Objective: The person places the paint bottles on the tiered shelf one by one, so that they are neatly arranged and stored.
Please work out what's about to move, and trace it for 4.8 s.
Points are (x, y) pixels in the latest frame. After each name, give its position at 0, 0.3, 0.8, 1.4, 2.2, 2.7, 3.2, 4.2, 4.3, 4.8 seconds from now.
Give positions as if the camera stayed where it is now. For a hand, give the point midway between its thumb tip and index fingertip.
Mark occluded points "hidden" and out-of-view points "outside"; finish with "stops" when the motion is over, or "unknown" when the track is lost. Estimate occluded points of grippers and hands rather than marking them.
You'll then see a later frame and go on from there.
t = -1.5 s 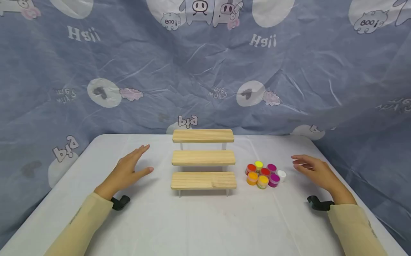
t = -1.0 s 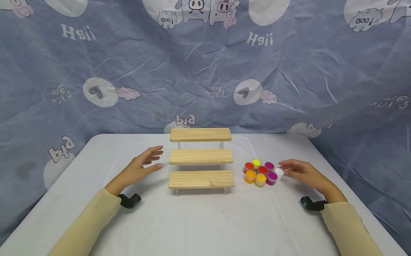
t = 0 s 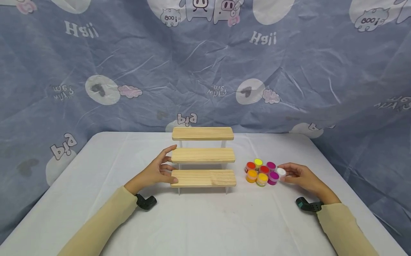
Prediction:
white paint jar: (281, 174) (283, 173) (283, 171) (283, 167) (268, 159) (250, 150) (234, 142) (208, 129) (205, 127) (197, 126)
right hand: (283, 174) (285, 174) (286, 171) (286, 167) (271, 159) (254, 150) (239, 143) (212, 127) (209, 126) (200, 124)

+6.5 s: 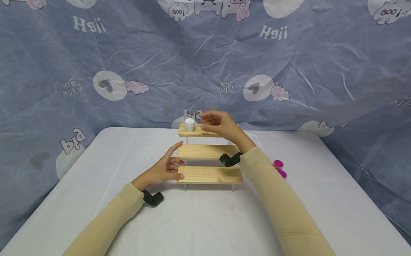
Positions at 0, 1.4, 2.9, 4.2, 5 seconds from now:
magenta paint jar: (278, 164) (278, 164) (279, 164) (283, 154) (270, 150)
right hand: (205, 122) (263, 148) (282, 165) (285, 155) (274, 151)

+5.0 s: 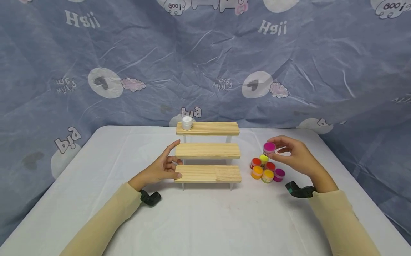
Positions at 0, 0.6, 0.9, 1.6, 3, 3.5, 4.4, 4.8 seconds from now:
magenta paint jar: (269, 149) (252, 144) (240, 139) (220, 123) (201, 122) stops
right hand: (273, 150) (255, 145) (244, 140) (224, 124) (205, 121) (218, 124) (249, 142) (265, 151)

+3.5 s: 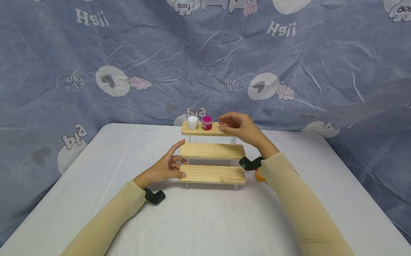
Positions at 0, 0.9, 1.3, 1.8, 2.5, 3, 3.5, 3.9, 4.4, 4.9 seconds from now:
right hand: (224, 125) (255, 143) (270, 153) (285, 163) (291, 174) (290, 177) (290, 178) (293, 177) (293, 174) (289, 171)

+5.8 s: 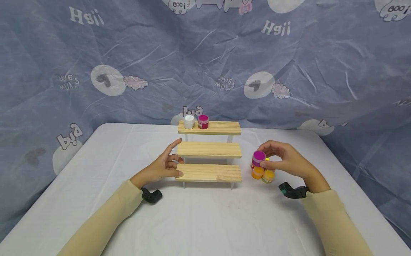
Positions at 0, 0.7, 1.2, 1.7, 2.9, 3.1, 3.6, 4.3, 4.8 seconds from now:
purple paint jar: (258, 158) (241, 143) (231, 129) (221, 124) (217, 122) stops
right hand: (263, 159) (246, 143) (237, 129) (226, 123) (228, 122) (234, 123) (247, 130) (266, 144) (273, 153)

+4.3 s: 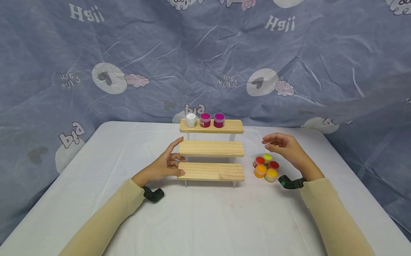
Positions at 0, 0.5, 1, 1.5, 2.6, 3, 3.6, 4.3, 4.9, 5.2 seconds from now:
bright yellow paint jar: (267, 158) (267, 158) (267, 158) (268, 158) (273, 152) (273, 146) (264, 137) (245, 126) (237, 122) (235, 122)
right hand: (269, 143) (276, 152) (274, 157) (272, 159) (276, 151) (276, 145) (267, 136) (249, 124) (241, 121) (239, 120)

